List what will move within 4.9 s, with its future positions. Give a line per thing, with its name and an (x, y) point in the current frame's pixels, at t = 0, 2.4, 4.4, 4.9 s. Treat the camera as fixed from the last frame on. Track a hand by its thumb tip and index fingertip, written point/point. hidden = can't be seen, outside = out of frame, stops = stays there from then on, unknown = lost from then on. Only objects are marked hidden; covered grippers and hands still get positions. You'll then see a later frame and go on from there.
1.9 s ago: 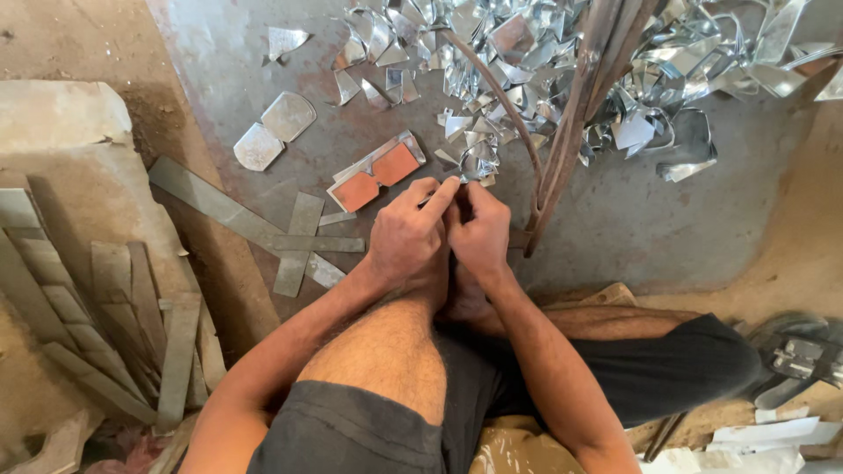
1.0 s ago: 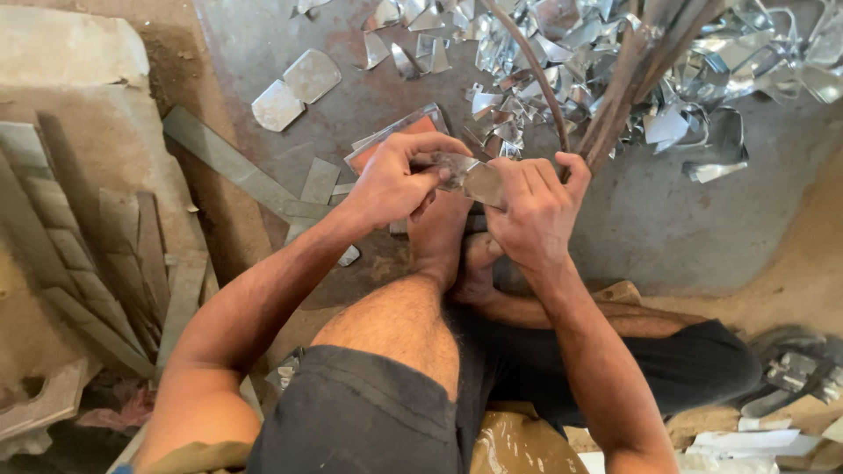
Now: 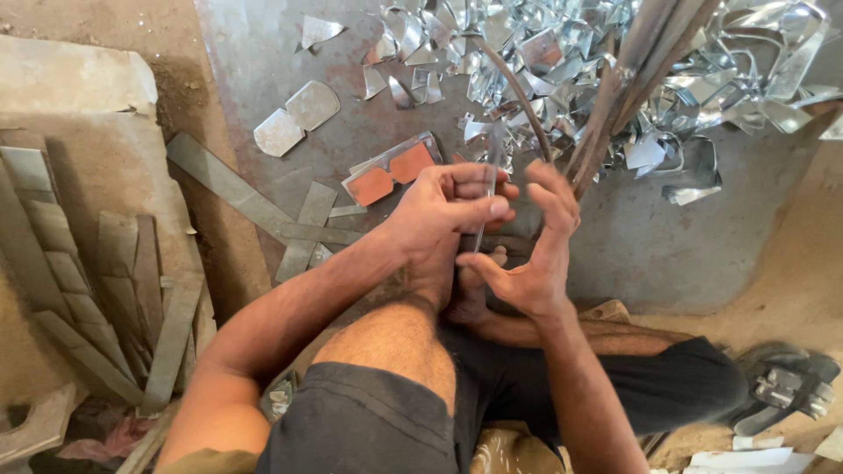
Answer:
large long-handled metal shears: (609, 100) (605, 121) stops
right hand: (465, 250)/(525, 197) (505, 297)/(505, 273) (512, 276)/(553, 231) (515, 282)/(538, 238)

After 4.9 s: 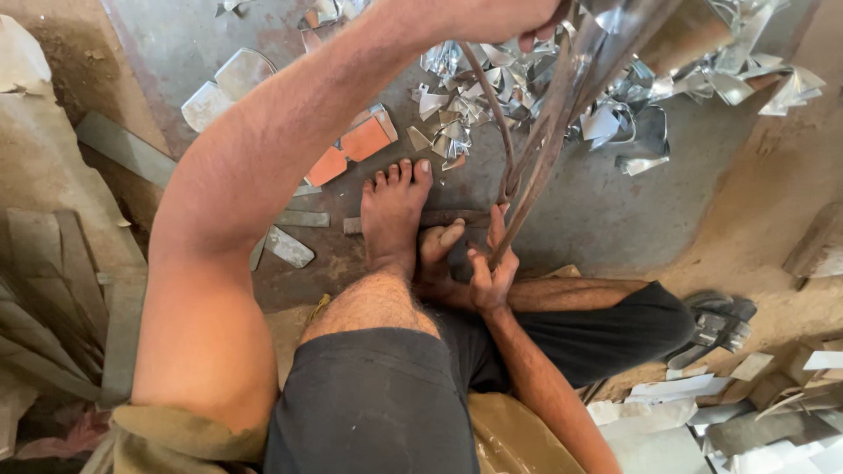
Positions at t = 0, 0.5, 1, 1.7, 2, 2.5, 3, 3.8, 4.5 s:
small shiny sheet-metal piece: hidden hidden (400, 138) (420, 177) (423, 159) (418, 167) (402, 122) (408, 131) (432, 158)
large long-handled metal shears: (566, 90) (555, 113) stops
left hand: outside/(553, 31) outside (366, 164)/(373, 135) (411, 188)/(425, 148) (402, 172)/(413, 137) (402, 175)/(418, 143) (365, 132)/(376, 106) (388, 149)/(388, 115) (423, 179)/(439, 107)
right hand: (476, 254)/(498, 209) (493, 242)/(531, 220) (401, 162)/(394, 158) (408, 171)/(425, 175) (415, 164)/(422, 158) (416, 165)/(422, 166) (412, 164)/(404, 162) (425, 142)/(434, 122) (426, 163)/(424, 143)

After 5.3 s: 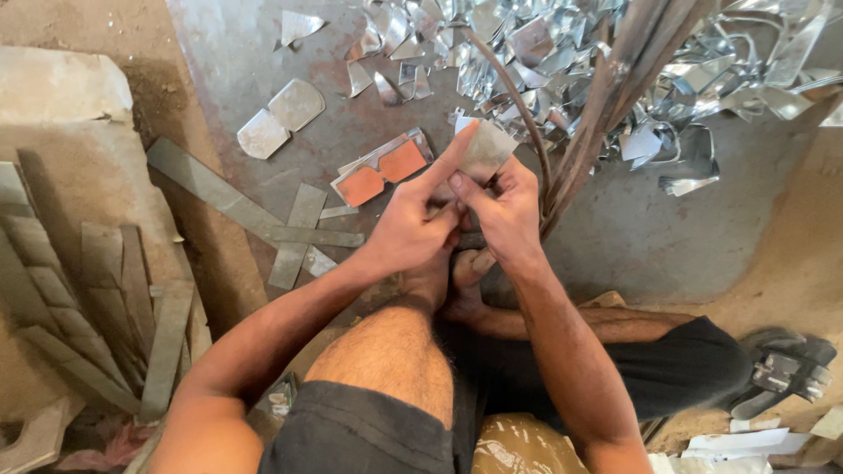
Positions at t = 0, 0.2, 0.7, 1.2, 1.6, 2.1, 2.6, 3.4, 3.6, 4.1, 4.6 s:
small shiny sheet-metal piece: (474, 161) (480, 189) (541, 14) (576, 34) (581, 33) (583, 27) (581, 19) (582, 19) (587, 23) (586, 18) (579, 16)
large long-handled metal shears: (601, 100) (601, 100) (610, 82) (610, 96) (610, 99) (608, 96) (608, 94) (604, 96) (606, 98) (604, 102) (605, 105)
left hand: (457, 208)/(472, 124) (459, 197)/(484, 136) (533, 58)/outside (562, 70)/outside (567, 70)/outside (571, 64)/outside (571, 61)/outside (565, 61)/outside (564, 55)/outside (557, 53)/outside (539, 44)/outside
right hand: (455, 174)/(464, 149) (478, 193)/(519, 113) (493, 277)/(549, 241) (501, 299)/(499, 280) (510, 297)/(505, 274) (505, 283)/(525, 239) (510, 280)/(506, 246) (512, 272)/(510, 241) (512, 272)/(497, 264) (511, 272)/(500, 267) (513, 277)/(503, 269)

